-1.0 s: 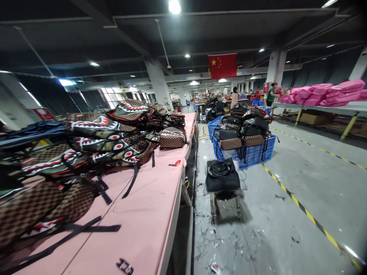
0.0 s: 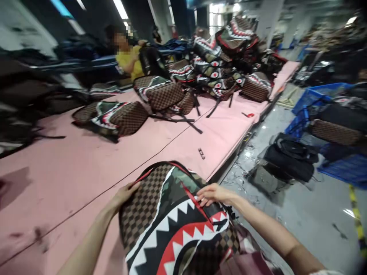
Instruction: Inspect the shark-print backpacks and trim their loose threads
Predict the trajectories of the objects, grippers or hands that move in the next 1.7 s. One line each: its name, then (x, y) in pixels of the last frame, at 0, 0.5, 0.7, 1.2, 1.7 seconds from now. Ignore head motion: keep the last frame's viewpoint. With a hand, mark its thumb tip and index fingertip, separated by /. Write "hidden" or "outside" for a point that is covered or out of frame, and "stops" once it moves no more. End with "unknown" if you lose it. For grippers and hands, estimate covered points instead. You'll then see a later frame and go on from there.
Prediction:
shark-print checkered backpack: (175, 225) (171, 259) (169, 254) (165, 246) (169, 240)
right hand: (199, 198)/(196, 199) (185, 220)/(173, 218) (208, 259)/(190, 232) (210, 251)/(192, 217) (211, 240)/(194, 216)

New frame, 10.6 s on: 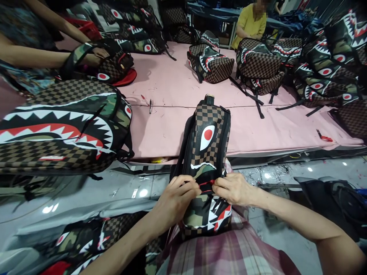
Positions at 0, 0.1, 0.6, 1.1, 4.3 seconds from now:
shark-print checkered backpack: (206, 164) (207, 164) (206, 163) (201, 161) (219, 167)
left hand: (195, 194)/(202, 195) (196, 194)/(203, 193) (195, 201)/(206, 196) (202, 190)/(205, 190) unknown
right hand: (218, 189)/(215, 191) (219, 189)/(216, 191) (222, 190)/(215, 188) (215, 190)/(210, 188) (227, 205)/(224, 190)

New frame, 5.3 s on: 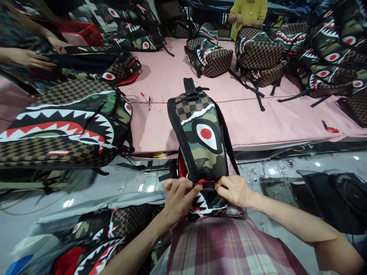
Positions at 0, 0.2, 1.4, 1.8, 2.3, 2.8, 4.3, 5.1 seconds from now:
shark-print checkered backpack: (202, 153) (207, 151) (200, 145) (200, 144) (198, 145) (199, 151) (197, 148) (202, 146)
left hand: (195, 187)/(201, 186) (199, 186)/(205, 185) (196, 184)/(202, 185) (196, 184)/(202, 185) (194, 185)/(200, 183) (191, 177)/(193, 182) (189, 178)/(191, 180) (191, 182)/(198, 183)
right hand: (219, 186)/(218, 189) (223, 184)/(219, 186) (213, 178)/(219, 178) (210, 176)/(215, 176) (214, 177)/(219, 177) (217, 181)/(223, 180) (220, 173)/(219, 161) (214, 191)/(214, 190)

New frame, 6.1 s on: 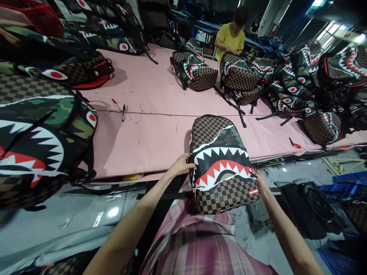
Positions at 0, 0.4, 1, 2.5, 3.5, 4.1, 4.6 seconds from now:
shark-print checkered backpack: (221, 164) (192, 185) (188, 198) (181, 191) (185, 132) (190, 119) (191, 130)

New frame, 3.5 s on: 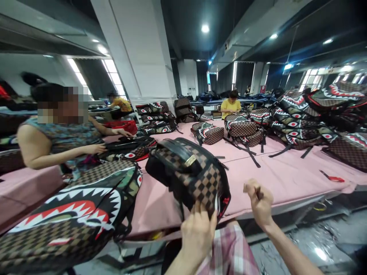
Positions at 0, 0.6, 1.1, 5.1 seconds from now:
shark-print checkered backpack: (190, 177) (194, 168) (189, 174) (182, 188)
left hand: (212, 206)/(206, 213) (200, 149)/(194, 147) (198, 167)/(200, 170) (151, 174)/(147, 176)
right hand: (242, 184)/(239, 190) (223, 150)/(220, 146) unknown

